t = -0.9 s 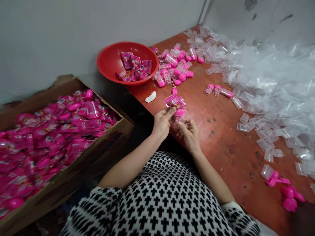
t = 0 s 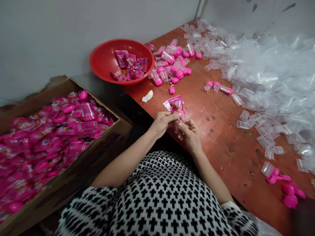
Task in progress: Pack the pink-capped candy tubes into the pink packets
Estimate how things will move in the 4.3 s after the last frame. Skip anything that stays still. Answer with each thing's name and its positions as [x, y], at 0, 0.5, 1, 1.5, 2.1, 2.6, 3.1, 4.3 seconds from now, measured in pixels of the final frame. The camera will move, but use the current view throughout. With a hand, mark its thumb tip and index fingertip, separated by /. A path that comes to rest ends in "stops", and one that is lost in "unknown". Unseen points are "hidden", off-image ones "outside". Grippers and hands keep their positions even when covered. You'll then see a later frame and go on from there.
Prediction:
pink packet: [176, 105] [177, 107] [177, 111] [144, 105] hidden hidden hidden hidden
pink packet: hidden hidden hidden [175, 102] [175, 102] [176, 101] [181, 107] [165, 104]
pink-capped candy tube: [208, 87] [208, 87] [208, 87] [208, 87] [208, 87] [208, 87] [208, 87] [192, 107]
left hand: [182, 114]/[181, 119] [183, 115]/[180, 122] [183, 118]/[180, 125] [145, 113]/[155, 115] [175, 105]/[176, 101] [174, 103]/[177, 103] [182, 113]/[180, 111] [167, 105]/[168, 107]
right hand: [179, 122]/[181, 124] [179, 122]/[181, 124] [184, 122]/[182, 124] [175, 121]/[176, 121] [182, 117]/[184, 121] [183, 109]/[184, 112] [179, 111]/[183, 103] [192, 104]/[190, 111]

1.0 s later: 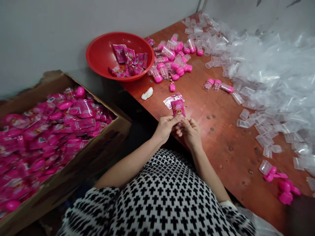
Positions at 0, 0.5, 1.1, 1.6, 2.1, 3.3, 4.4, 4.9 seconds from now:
pink packet: [178, 109] [145, 103] hidden hidden hidden hidden hidden hidden
pink packet: hidden [176, 99] [176, 99] [177, 99] [183, 105] [166, 102] [180, 101] [176, 102]
pink-capped candy tube: [209, 85] [209, 85] [209, 85] [209, 85] [209, 85] [193, 105] [182, 118] [180, 116]
left hand: [184, 116]/[181, 123] [146, 111]/[155, 112] [175, 103]/[177, 99] [174, 101]/[178, 101] [183, 111]/[181, 109] [168, 103]/[168, 105] [185, 110]/[181, 116] [182, 110]/[180, 114]
right hand: [185, 120]/[183, 123] [176, 119]/[177, 119] [183, 115]/[185, 120] [184, 107]/[185, 111] [180, 109]/[184, 101] [194, 102]/[191, 109] [182, 120]/[178, 123] [185, 119]/[183, 117]

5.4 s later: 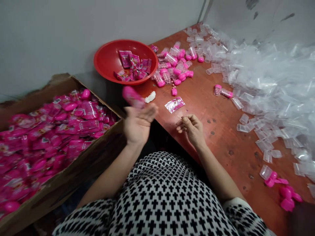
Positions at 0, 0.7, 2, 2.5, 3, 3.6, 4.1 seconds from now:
pink packet: [175, 105] [175, 105] [181, 107] [181, 106] [169, 104] [174, 105] [178, 105]
pink-capped candy tube: [217, 90] [217, 90] [217, 90] [217, 90] [208, 93] [181, 118] [183, 118]
left hand: [141, 105]/[150, 105] [175, 105]/[177, 104] unknown
right hand: [184, 117]/[184, 119] [187, 110]/[187, 115] [185, 106]/[188, 100] [204, 92]/[205, 94] [202, 98]/[204, 102] [179, 121]/[180, 123] [180, 123]/[181, 124]

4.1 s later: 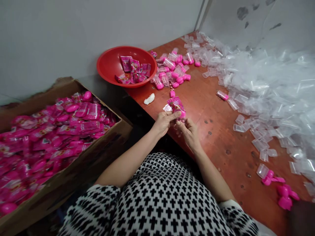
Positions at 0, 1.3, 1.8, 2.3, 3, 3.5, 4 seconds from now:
pink packet: [176, 105] [177, 113] hidden hidden hidden hidden hidden
pink packet: hidden hidden [172, 106] [174, 106] [174, 104] [176, 105] [179, 105]
left hand: [183, 112]/[180, 118] [184, 123]/[182, 125] [142, 102]/[143, 94] [172, 107]/[174, 105] [169, 108]/[171, 105] [173, 106]/[174, 102] unknown
right hand: [178, 122]/[179, 123] [181, 122]/[185, 123] [183, 114]/[184, 118] [183, 111]/[184, 113] [183, 109]/[183, 108] [182, 105]/[183, 106] [184, 102]/[187, 98]

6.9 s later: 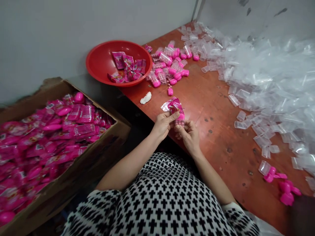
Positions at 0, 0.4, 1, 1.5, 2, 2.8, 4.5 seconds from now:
pink packet: [175, 106] [181, 109] [179, 113] hidden hidden hidden hidden
pink packet: hidden hidden hidden [169, 105] [173, 103] [164, 109] [172, 109]
left hand: [180, 112]/[179, 116] [184, 117]/[182, 121] [185, 121]/[184, 125] [145, 104]/[146, 98] [170, 107]/[172, 104] [166, 110]/[167, 114] [173, 106]/[173, 113]
right hand: [177, 125]/[181, 125] [181, 125]/[182, 125] [183, 124]/[187, 124] [182, 117]/[184, 121] [182, 110]/[183, 111] [165, 104]/[165, 102] [178, 125]/[177, 128]

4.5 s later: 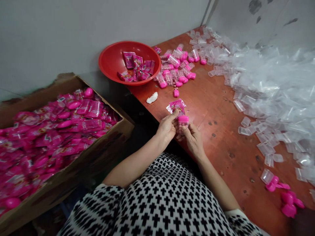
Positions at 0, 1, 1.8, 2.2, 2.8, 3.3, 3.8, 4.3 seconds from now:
pink packet: [178, 110] [184, 117] [185, 114] [187, 112] [190, 112] [184, 110] [181, 114] [119, 97]
pink-capped candy tube: [183, 125] [191, 114] [188, 127] [191, 126] [191, 125] [187, 122] [183, 120] hidden
left hand: [180, 108]/[179, 114] [189, 118]/[188, 122] [188, 115]/[185, 119] [194, 118]/[189, 121] [196, 121]/[191, 129] [189, 119]/[188, 122] [186, 121]/[185, 125] [120, 100]/[136, 104]
right hand: [183, 126]/[181, 129] [192, 113]/[189, 114] [190, 127]/[186, 130] [190, 128]/[188, 129] [193, 124]/[188, 130] [191, 128]/[192, 127] [186, 125]/[189, 125] [166, 112]/[169, 112]

